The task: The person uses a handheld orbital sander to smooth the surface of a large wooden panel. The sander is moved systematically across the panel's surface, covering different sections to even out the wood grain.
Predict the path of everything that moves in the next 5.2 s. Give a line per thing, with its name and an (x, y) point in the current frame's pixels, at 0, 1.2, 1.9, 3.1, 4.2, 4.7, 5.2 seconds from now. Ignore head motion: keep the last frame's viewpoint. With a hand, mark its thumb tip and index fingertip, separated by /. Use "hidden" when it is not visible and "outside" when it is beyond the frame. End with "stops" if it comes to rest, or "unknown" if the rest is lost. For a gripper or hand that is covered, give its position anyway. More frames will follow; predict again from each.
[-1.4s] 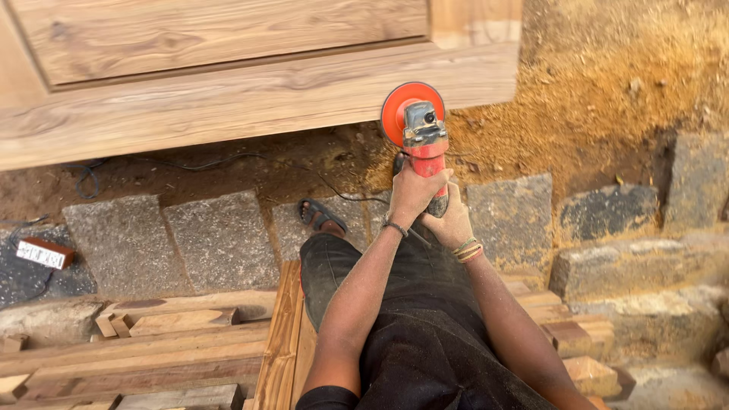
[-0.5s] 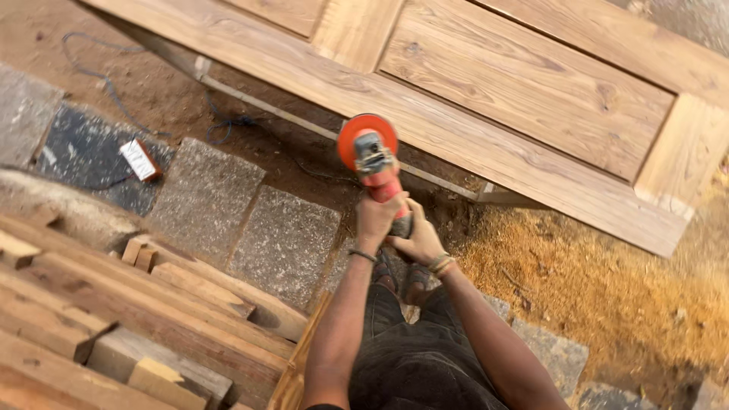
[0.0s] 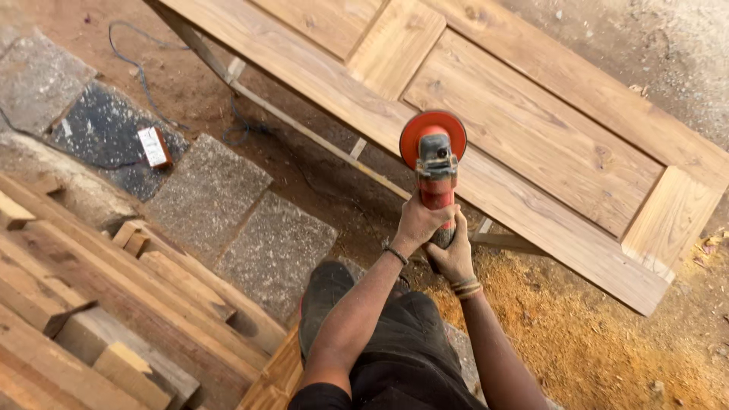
red handheld sander with orange disc: (435, 173) (284, 45) (206, 15) outside outside (227, 2) (262, 17)
left hand: (457, 212)/(440, 190) (285, 69)/(289, 75) (194, 30)/(207, 45) outside outside/(201, 15) (226, 12)/(229, 27) (260, 27)/(261, 39)
right hand: (426, 242)/(454, 208) (266, 104)/(293, 85) (187, 69)/(218, 61) (149, 8)/(186, 0) (171, 23)/(207, 15) (198, 32)/(235, 24) (232, 46)/(268, 43)

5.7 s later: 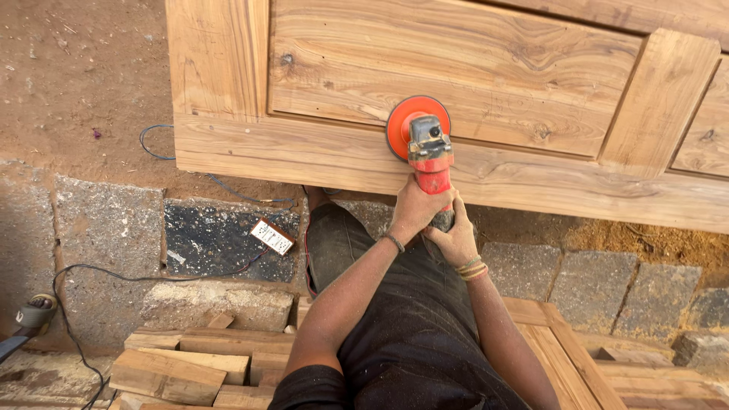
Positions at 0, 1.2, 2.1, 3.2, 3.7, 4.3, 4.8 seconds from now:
red handheld sander with orange disc: (429, 155) (375, 146) (500, 168) (480, 181) (442, 180) (365, 142) (410, 135)
left hand: (454, 193)/(427, 179) (406, 179)/(389, 171) (523, 210)/(495, 194) (512, 227)/(489, 200) (463, 230)/(436, 201) (397, 173)/(383, 165) (442, 171)/(422, 160)
right hand: (421, 227)/(446, 191) (384, 221)/(405, 177) (489, 241)/(510, 208) (469, 262)/(496, 210) (423, 257)/(452, 213) (377, 221)/(396, 163) (415, 213)/(436, 161)

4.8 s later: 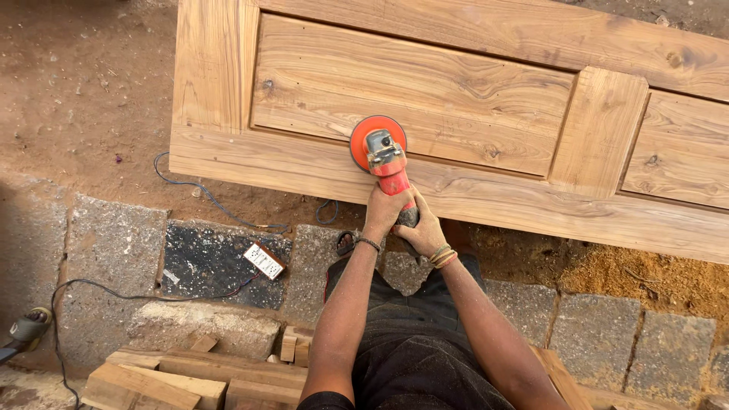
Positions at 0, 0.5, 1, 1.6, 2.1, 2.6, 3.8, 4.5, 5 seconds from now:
red handheld sander with orange disc: (386, 163) (430, 167) (464, 168) (516, 178) (550, 187) (557, 189) (353, 158) (423, 155) (469, 168)
left hand: (413, 190)/(398, 183) (455, 195)/(438, 188) (486, 198)/(465, 190) (536, 212)/(513, 201) (563, 222)/(540, 209) (572, 224)/(543, 211) (381, 175)/(371, 170) (451, 176)/(438, 171) (496, 194)/(475, 186)
right hand: (393, 228)/(411, 185) (432, 230)/(452, 193) (462, 229)/(481, 197) (505, 238)/(528, 211) (528, 242)/(555, 217) (533, 245)/(551, 226) (379, 214)/(385, 174) (440, 212)/(451, 173) (475, 226)/(491, 193)

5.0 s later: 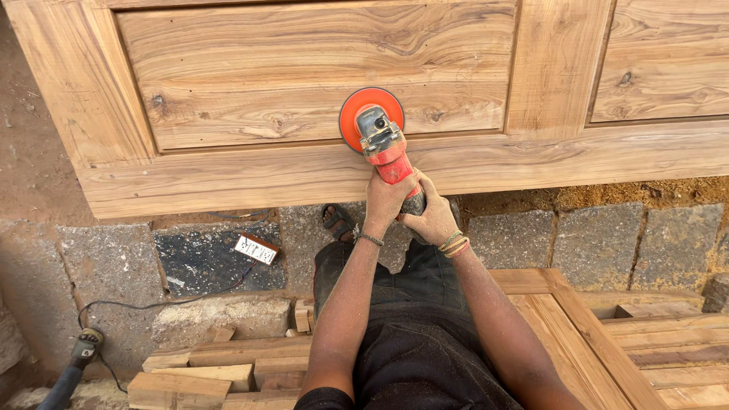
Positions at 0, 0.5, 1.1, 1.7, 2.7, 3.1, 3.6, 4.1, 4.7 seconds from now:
red handheld sander with orange disc: (384, 146) (434, 142) (497, 137) (392, 133) (305, 143) (427, 134) (502, 134) (398, 97) (173, 137)
left hand: (416, 173)/(397, 163) (461, 178)/(441, 165) (511, 180)/(481, 163) (416, 170)/(392, 158) (341, 165)/(333, 158) (454, 169)/(433, 158) (511, 176)/(488, 156) (417, 148)/(395, 130) (208, 163)/(212, 156)
right hand: (396, 215)/(415, 169) (431, 216)/(456, 176) (473, 208)/(489, 184) (391, 208)/(409, 177) (339, 209)/(346, 164) (427, 206)/(451, 171) (469, 203)/(496, 178) (381, 190)/(406, 149) (210, 211)/(225, 154)

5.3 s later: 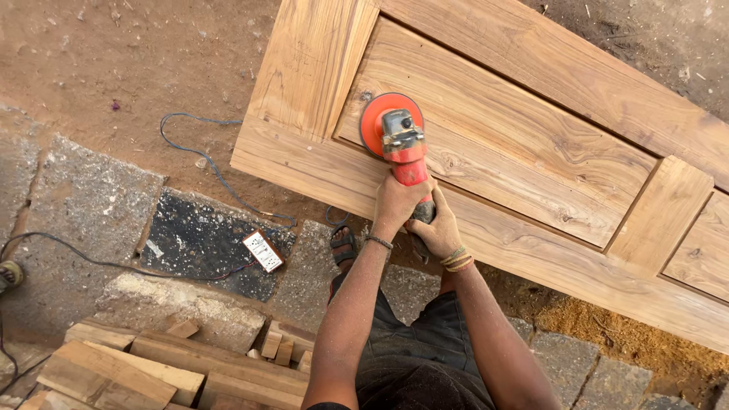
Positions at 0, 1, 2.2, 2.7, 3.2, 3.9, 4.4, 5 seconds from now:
red handheld sander with orange disc: (403, 147) (380, 141) (480, 177) (511, 186) (543, 203) (597, 233) (613, 244) (536, 201)
left hand: (432, 182)/(410, 173) (410, 171)/(396, 168) (506, 211)/(481, 197) (533, 223)/(506, 206) (565, 238)/(540, 222) (614, 271)/(583, 248) (617, 283)/(583, 258) (552, 240)/(530, 224)
right hand: (405, 221)/(423, 178) (389, 213)/(410, 170) (475, 245)/(498, 207) (502, 253)/(525, 219) (529, 267)/(553, 235) (572, 289)/(591, 266) (579, 291)/(595, 274) (511, 262)/(531, 236)

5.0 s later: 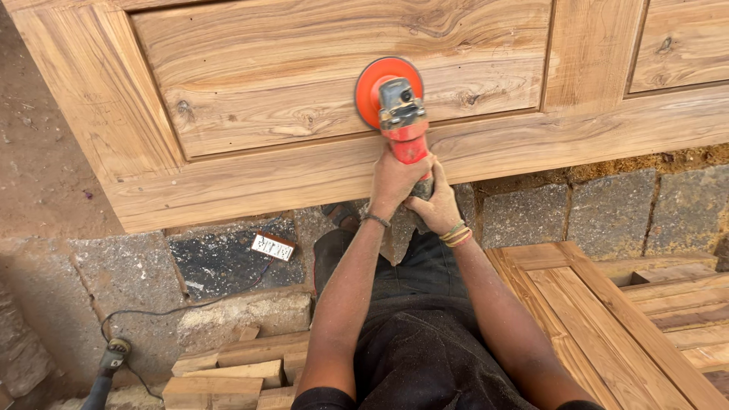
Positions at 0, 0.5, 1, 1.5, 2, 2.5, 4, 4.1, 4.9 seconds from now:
red handheld sander with orange disc: (403, 120) (256, 143) (237, 131) (327, 124) (410, 118) (468, 115) (518, 145) (505, 144) (284, 147)
left hand: (431, 158)/(410, 147) (298, 162)/(286, 153) (283, 148)/(276, 142) (368, 147)/(352, 140) (445, 147)/(422, 138) (502, 147)/(470, 138) (534, 189)/(498, 168) (520, 188)/(487, 171) (323, 173)/(313, 166)
right hand: (404, 199)/(426, 157) (299, 209)/(301, 155) (287, 195)/(289, 139) (362, 194)/(369, 140) (427, 191)/(444, 143) (475, 191)/(494, 148) (489, 212)/(511, 188) (479, 215)/(499, 191) (318, 216)/(325, 167)

